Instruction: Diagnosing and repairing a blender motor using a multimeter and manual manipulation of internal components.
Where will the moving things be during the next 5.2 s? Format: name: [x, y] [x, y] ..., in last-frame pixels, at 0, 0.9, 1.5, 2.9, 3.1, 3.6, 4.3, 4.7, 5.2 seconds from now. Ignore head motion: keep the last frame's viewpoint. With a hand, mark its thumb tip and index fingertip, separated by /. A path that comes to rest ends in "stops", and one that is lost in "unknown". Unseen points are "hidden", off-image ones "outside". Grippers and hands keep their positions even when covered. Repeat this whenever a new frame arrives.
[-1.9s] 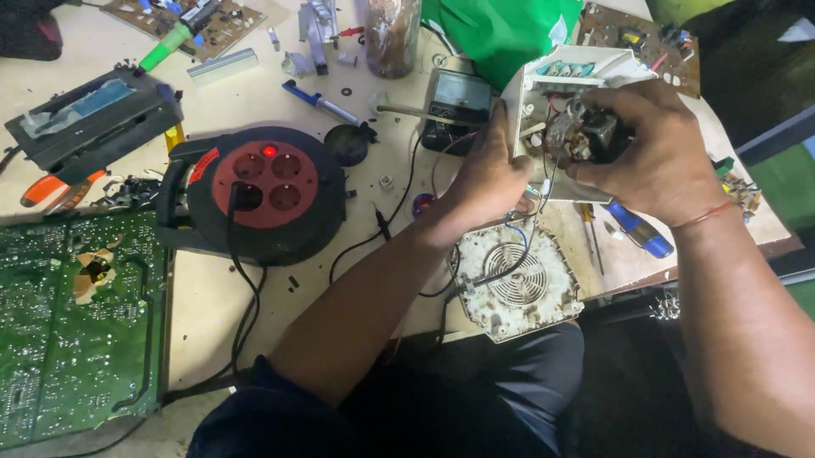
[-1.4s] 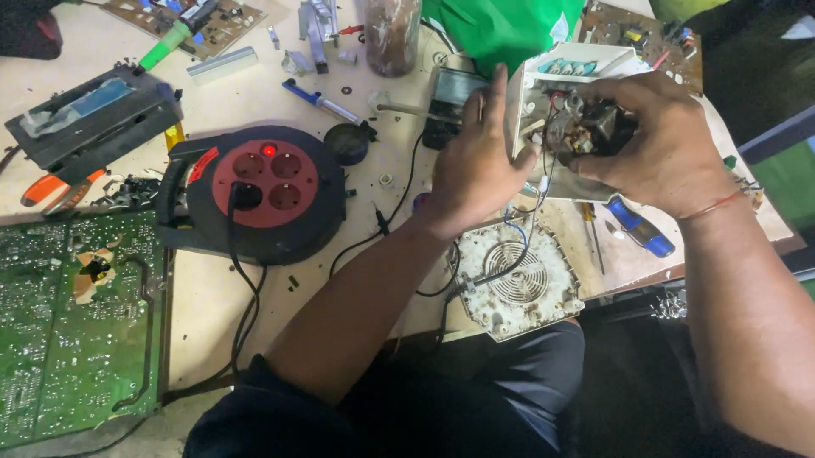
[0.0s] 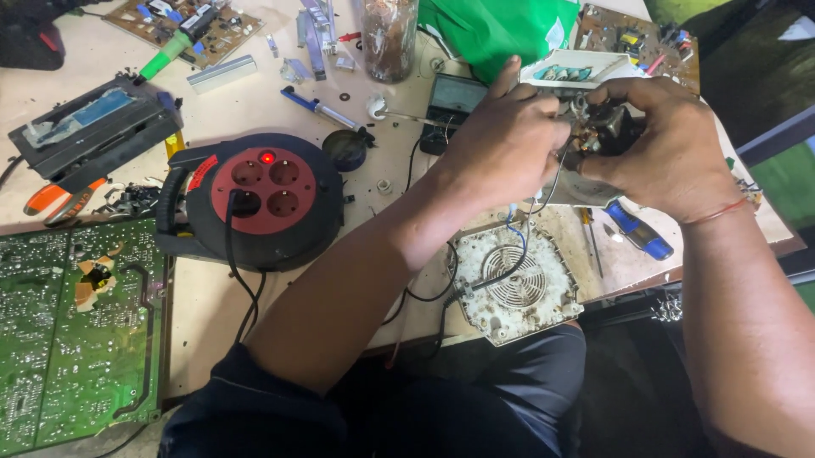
white plastic blender housing: [583, 125] [572, 127] [578, 113] [579, 122] [579, 124] [575, 139] [580, 141] [583, 147] [578, 155]
blender motor: [599, 131] [591, 139] [586, 145] [561, 151] stops
dirty white vented base cover: [516, 280] [526, 271] [521, 252] [476, 232] [464, 227] [471, 228] [476, 229] [479, 232] [488, 239]
black power cord with blue wire and white connectors: [518, 234] [508, 217] [489, 159] [503, 149] [508, 151] [514, 147] [518, 146] [518, 154] [512, 210]
left hand: [552, 157]/[555, 151] [529, 230]/[524, 246] [512, 167]/[515, 144] [524, 160]/[536, 123] [520, 170]/[546, 113] [507, 192]/[541, 81] [519, 197]/[551, 76] [518, 205]/[547, 82] [543, 245]/[560, 171]
right hand: [585, 159]/[594, 100] [586, 171]/[588, 107] [568, 176]/[583, 117] [540, 183]/[557, 120] [542, 181]/[556, 118] [539, 176]/[549, 118] [546, 179]/[552, 119] [543, 180]/[556, 114] [550, 185]/[559, 123]

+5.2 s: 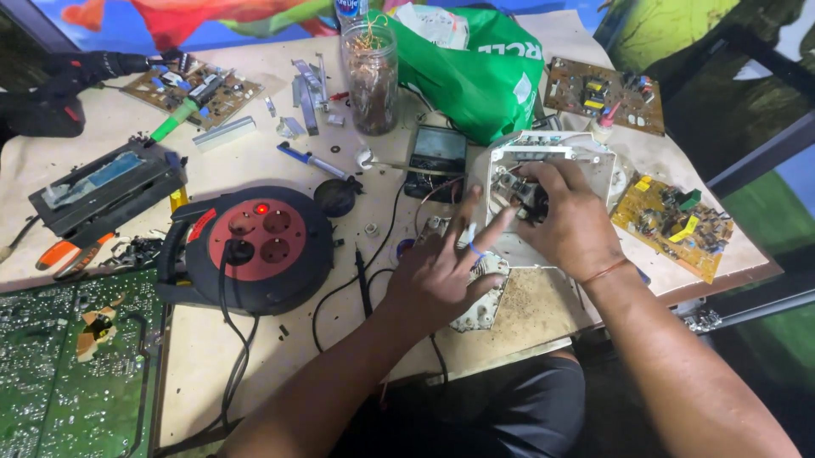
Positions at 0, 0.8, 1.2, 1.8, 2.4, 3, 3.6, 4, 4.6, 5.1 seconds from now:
white plastic blender housing: [544, 195] [544, 199] [547, 196] [549, 179] [541, 167] [545, 179] [548, 196] [547, 192] [549, 197] [551, 201]
blender motor: [523, 195] [522, 198] [526, 199] [534, 187] [528, 178] [529, 183] [528, 201] [529, 200] [527, 208] [527, 209]
black power cord with blue wire and white connectors: [475, 249] [433, 227] [478, 255] stops
left hand: [509, 280]/[515, 213] [467, 216]/[440, 214] [529, 152]/[532, 116] [519, 132]/[521, 116] [511, 118]/[510, 101] [505, 138]/[510, 116] [507, 159]/[518, 128] [501, 160]/[513, 128] [506, 167]/[517, 136] [504, 179]/[516, 142]
right hand: [521, 223]/[524, 167] [520, 229]/[521, 176] [522, 225]/[525, 173] [516, 214]/[533, 161] [525, 208]/[526, 151] [522, 214]/[522, 155] [523, 227]/[532, 168] [524, 227]/[533, 171] [524, 232]/[537, 176] [525, 233]/[541, 180]

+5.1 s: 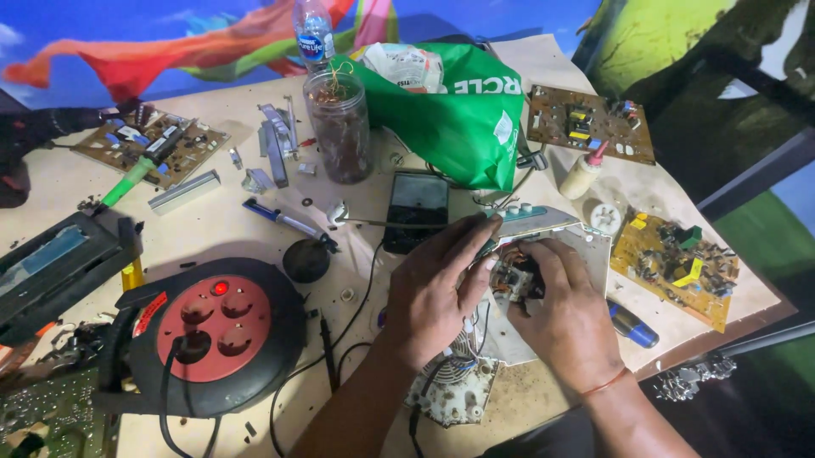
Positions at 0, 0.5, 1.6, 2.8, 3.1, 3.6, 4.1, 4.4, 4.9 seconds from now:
white plastic blender housing: [542, 277] [543, 276] [540, 253] [549, 251] [548, 252] [545, 252] [548, 245] [543, 246] [535, 243]
blender motor: [517, 277] [517, 276] [521, 253] [526, 254] [527, 254] [525, 252] [524, 253] [519, 248] [510, 243]
left hand: [487, 262]/[497, 220] [486, 254]/[495, 218] [502, 219]/[511, 201] [489, 227]/[489, 225] [489, 235]/[482, 213] [476, 220]/[476, 201] [454, 254]/[493, 211] [498, 221]/[500, 199] [489, 221]/[489, 222]
right hand: [516, 303]/[529, 246] [517, 300]/[529, 241] [511, 285]/[525, 220] [505, 285]/[537, 227] [499, 284]/[534, 227] [497, 283]/[537, 227] [500, 282]/[533, 227] [508, 280]/[531, 225] [503, 278]/[523, 215]

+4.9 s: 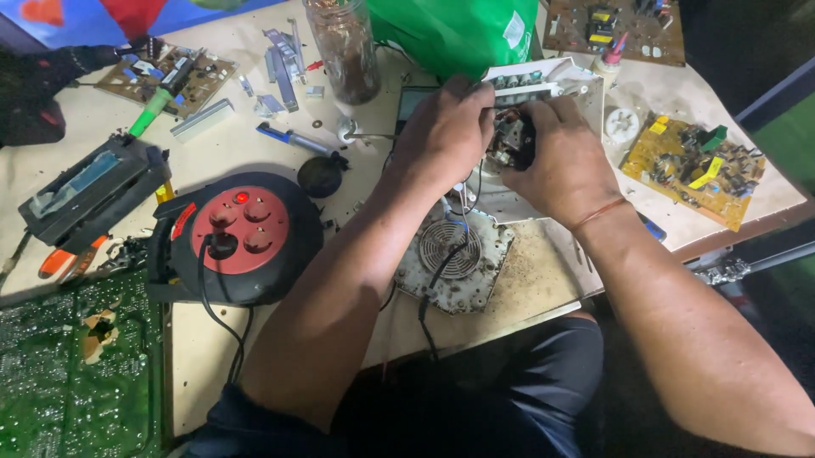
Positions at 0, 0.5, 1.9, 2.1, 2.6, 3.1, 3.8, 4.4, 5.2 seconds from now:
white plastic blender housing: [535, 135] [537, 133] [533, 121] stops
blender motor: [511, 139] [510, 136] [520, 129] [519, 132] [519, 131] [514, 124] [516, 122] [513, 130] [517, 136]
left hand: [488, 111]/[488, 115] [490, 103]/[491, 103] [518, 125]/[502, 81] [514, 127]/[500, 81] [516, 128]/[501, 67] [508, 124]/[500, 73] [506, 125]/[501, 70] [513, 133]/[502, 70] [513, 134]/[498, 83]
right hand: [504, 175]/[524, 108] [501, 165]/[522, 110] [604, 93]/[643, 49] [581, 124]/[627, 76] [554, 143]/[547, 100] [508, 154]/[519, 113] [509, 158]/[530, 116] [522, 168]/[516, 93] [570, 147]/[562, 102]

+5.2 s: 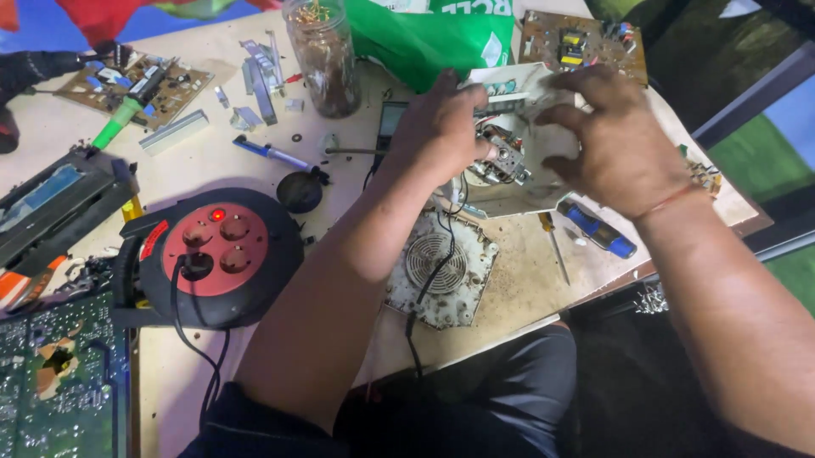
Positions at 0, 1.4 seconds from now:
left hand: [495, 153]/[480, 103] [491, 153]/[489, 88]
right hand: [549, 165]/[541, 123] [530, 183]/[522, 145]

